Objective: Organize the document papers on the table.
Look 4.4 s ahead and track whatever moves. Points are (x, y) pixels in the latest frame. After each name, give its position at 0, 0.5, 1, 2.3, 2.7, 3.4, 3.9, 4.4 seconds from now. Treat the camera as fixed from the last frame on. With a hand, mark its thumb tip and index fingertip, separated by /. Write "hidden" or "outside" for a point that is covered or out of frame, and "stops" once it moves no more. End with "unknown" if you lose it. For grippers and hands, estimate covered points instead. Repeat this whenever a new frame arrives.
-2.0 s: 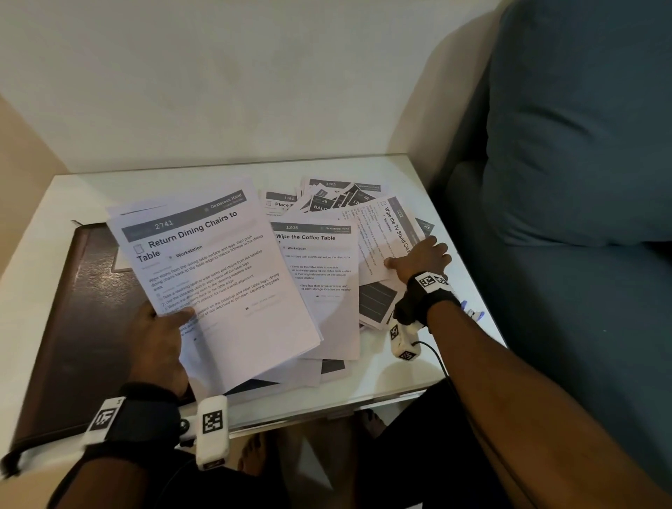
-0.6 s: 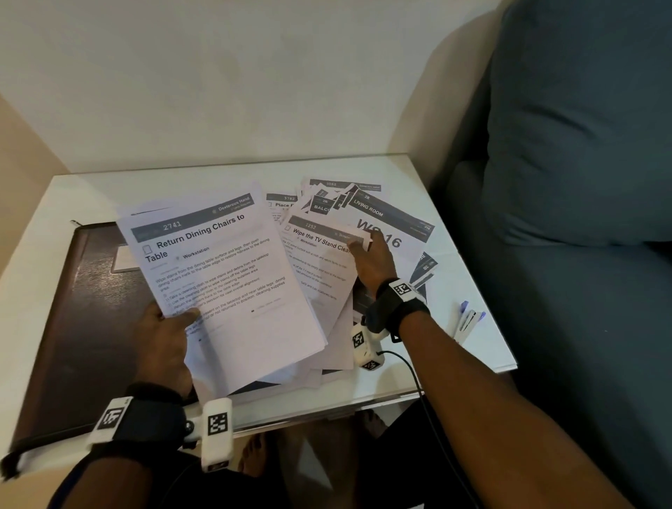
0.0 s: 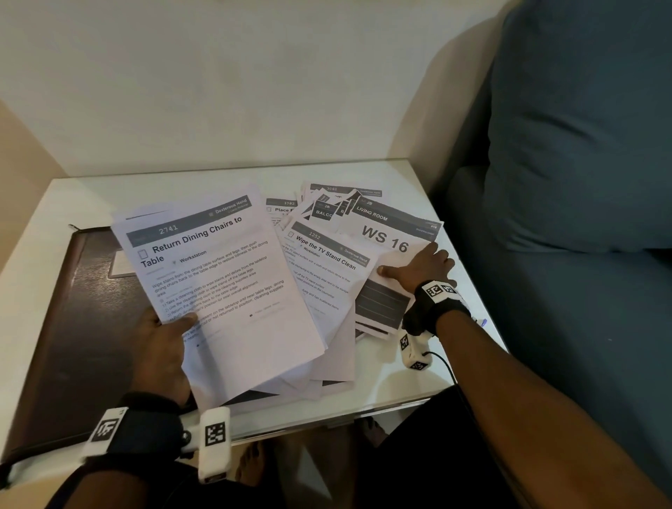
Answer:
paper stack headed Return Dining Chairs to Table: (220, 292) (222, 292) (219, 292) (205, 287) stops
WS 16 Living Room sheets: (384, 262) (404, 249) (457, 185) (315, 298) stops
WS 14 Balcony sheets: hidden hidden (384, 272) (371, 267) (379, 266) (414, 248) (394, 269) (385, 269)
left hand: (194, 316)/(188, 298) (194, 317)/(188, 297) (194, 315)/(185, 297) (183, 315)/(175, 295) (182, 315)/(173, 298) (184, 313)/(173, 298) (185, 313)/(175, 295) (187, 313)/(178, 295)
right hand: (380, 271)/(433, 248) (444, 235)/(446, 237) (495, 203)/(498, 204) (379, 255)/(419, 239) (405, 246)/(416, 241) (457, 215)/(453, 214) (423, 248)/(425, 248) (394, 259)/(415, 249)

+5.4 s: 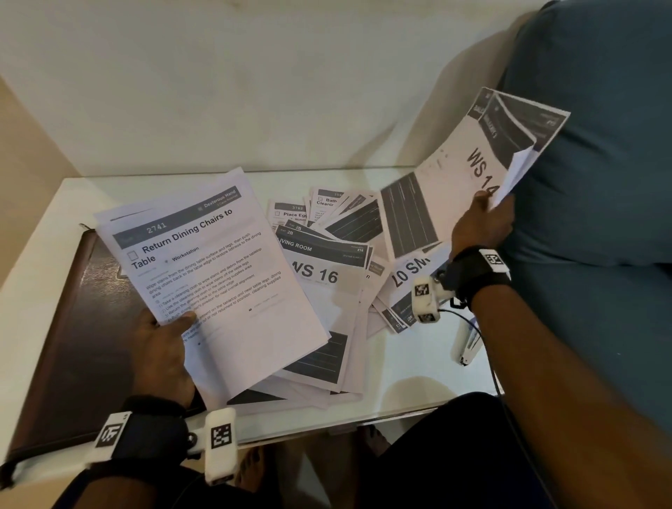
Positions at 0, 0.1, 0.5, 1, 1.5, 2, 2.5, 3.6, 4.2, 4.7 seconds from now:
paper stack headed Return Dining Chairs to Table: (213, 287) (213, 287) (212, 286) (221, 286) (222, 284) (240, 289) (253, 294) (242, 280) (220, 269) (225, 273)
WS 14 Balcony sheets: (462, 178) (443, 180) (339, 307) (349, 318) stops
WS 07 Bedroom sheets: (394, 262) (394, 262) (394, 262) (396, 249) (393, 249) (388, 253) (396, 264) (402, 183) (352, 261) (357, 340)
WS 13 Balcony sheet: hidden hidden hidden hidden hidden hidden hidden (392, 280) (392, 280) (396, 259)
left hand: (191, 315)/(183, 297) (191, 315)/(182, 297) (191, 314)/(183, 297) (190, 313)/(184, 294) (198, 312)/(191, 291) (211, 307)/(204, 285) (222, 309)/(214, 284) (221, 305)/(213, 282) (207, 301)/(199, 279) (208, 302)/(201, 287)
right hand: (481, 196)/(486, 193) (468, 190)/(475, 186) (349, 276)/(349, 271) (397, 250)/(421, 229) (398, 251)/(423, 230) (394, 253)/(415, 224) (397, 264)/(411, 242) (444, 187)/(471, 162) (370, 253)/(378, 222) (389, 258)/(413, 232)

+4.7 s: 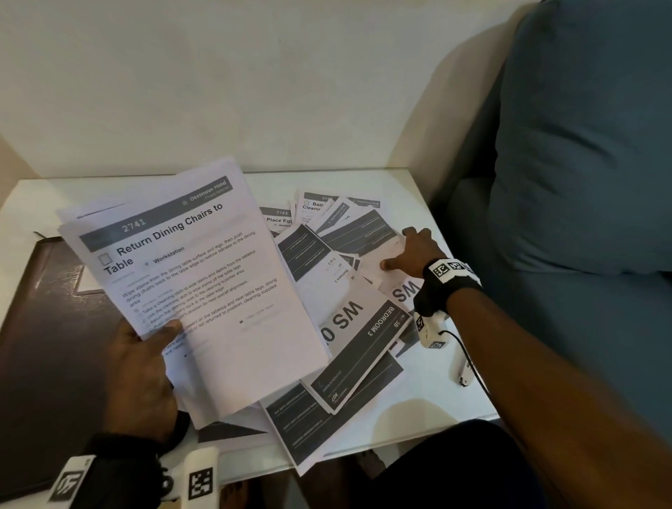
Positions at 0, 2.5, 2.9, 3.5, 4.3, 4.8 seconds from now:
paper stack headed Return Dining Chairs to Table: (197, 289) (198, 285) (185, 283) (197, 287) (224, 304) (229, 301)
WS 13 Balcony sheet: (388, 268) hidden (329, 310) stops
Shoe Rack Organization sheet: hidden hidden (402, 251) (389, 262) (402, 245) (406, 246)
left hand: (176, 324)/(169, 306) (176, 315)/(168, 298) (172, 314)/(169, 295) (172, 314)/(162, 299) (190, 325)/(183, 300) (194, 325)/(186, 298)

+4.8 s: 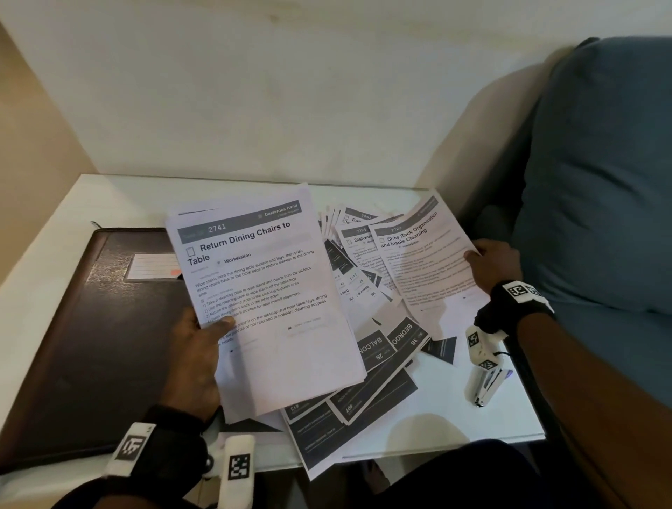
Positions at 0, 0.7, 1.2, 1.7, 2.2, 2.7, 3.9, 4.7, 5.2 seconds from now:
paper stack headed Return Dining Chairs to Table: (265, 300) (264, 297) (269, 295) (271, 302) (277, 306) (273, 304) (281, 273) (311, 254) (335, 240)
Shoe Rack Organization sheet: (430, 264) (394, 280) (355, 260) (334, 283) hidden hidden hidden hidden hidden
Dishwasher Loading sheet: (368, 254) (368, 254) (368, 254) (368, 254) (397, 269) (392, 271) (374, 252) hidden hidden
left hand: (232, 320)/(226, 294) (241, 319)/(238, 292) (244, 319)/(243, 293) (236, 321)/(238, 302) (238, 322)/(238, 301) (234, 320)/(233, 298) (241, 312)/(239, 285) unknown
right hand: (473, 252)/(466, 247) (418, 255)/(408, 246) (379, 268)/(366, 257) (345, 290)/(333, 294) (409, 232)/(420, 243) (405, 269)/(435, 249) (372, 248)/(346, 254) unknown

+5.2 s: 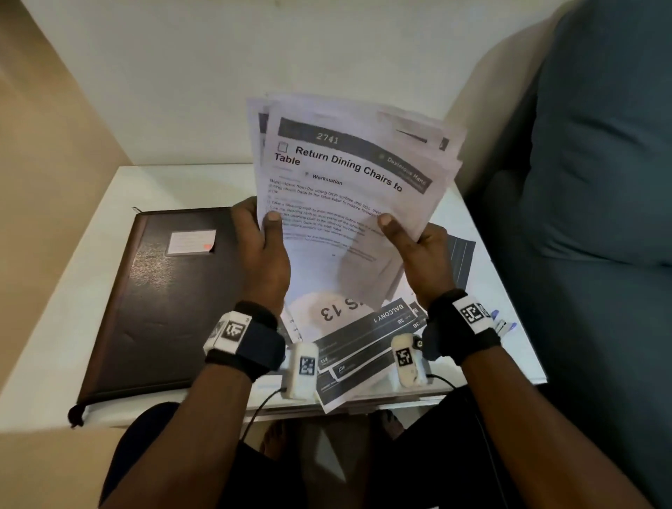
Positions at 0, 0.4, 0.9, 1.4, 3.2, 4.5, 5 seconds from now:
paper stack headed Return Dining Chairs to Table: (341, 205) (342, 249) (338, 247) (319, 260) (264, 271) (288, 256) (285, 255)
Bathroom Counter Cleaning sheet: (399, 201) (399, 201) (399, 201) (399, 201) (376, 210) (413, 228) (413, 228)
left hand: (271, 215)/(268, 209) (292, 271)/(281, 242) (300, 275)/(287, 247) (290, 280)/(285, 252) (248, 289)/(242, 276) (267, 270)/(261, 254) (267, 267)/(262, 250)
right hand: (384, 220)/(379, 222) (373, 274)/(376, 253) (371, 280)/(377, 251) (365, 277)/(361, 271) (374, 210)/(389, 189) (392, 202)/(407, 183) (418, 200)/(410, 188)

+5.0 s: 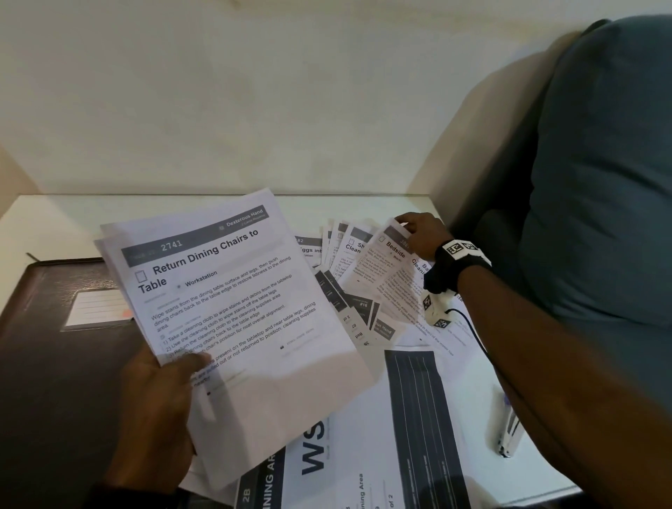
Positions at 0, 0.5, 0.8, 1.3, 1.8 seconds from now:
paper stack headed Return Dining Chairs to Table: (236, 331) (232, 328) (232, 328) (238, 329) (213, 320)
Bedside task sheet: (383, 268) (387, 278) (390, 296) stops
Shoe Care and Cleaning sheet: (355, 247) (355, 247) (364, 261) (389, 282) (389, 282)
left hand: (209, 352)/(202, 326) (207, 353)/(199, 324) (208, 350)/(201, 325) (213, 353)/(207, 328) (194, 347)/(183, 320)
right hand: (406, 244)/(395, 228) (415, 242)/(410, 249) (373, 231)/(381, 225) (387, 264)/(377, 225) (387, 259)/(376, 224)

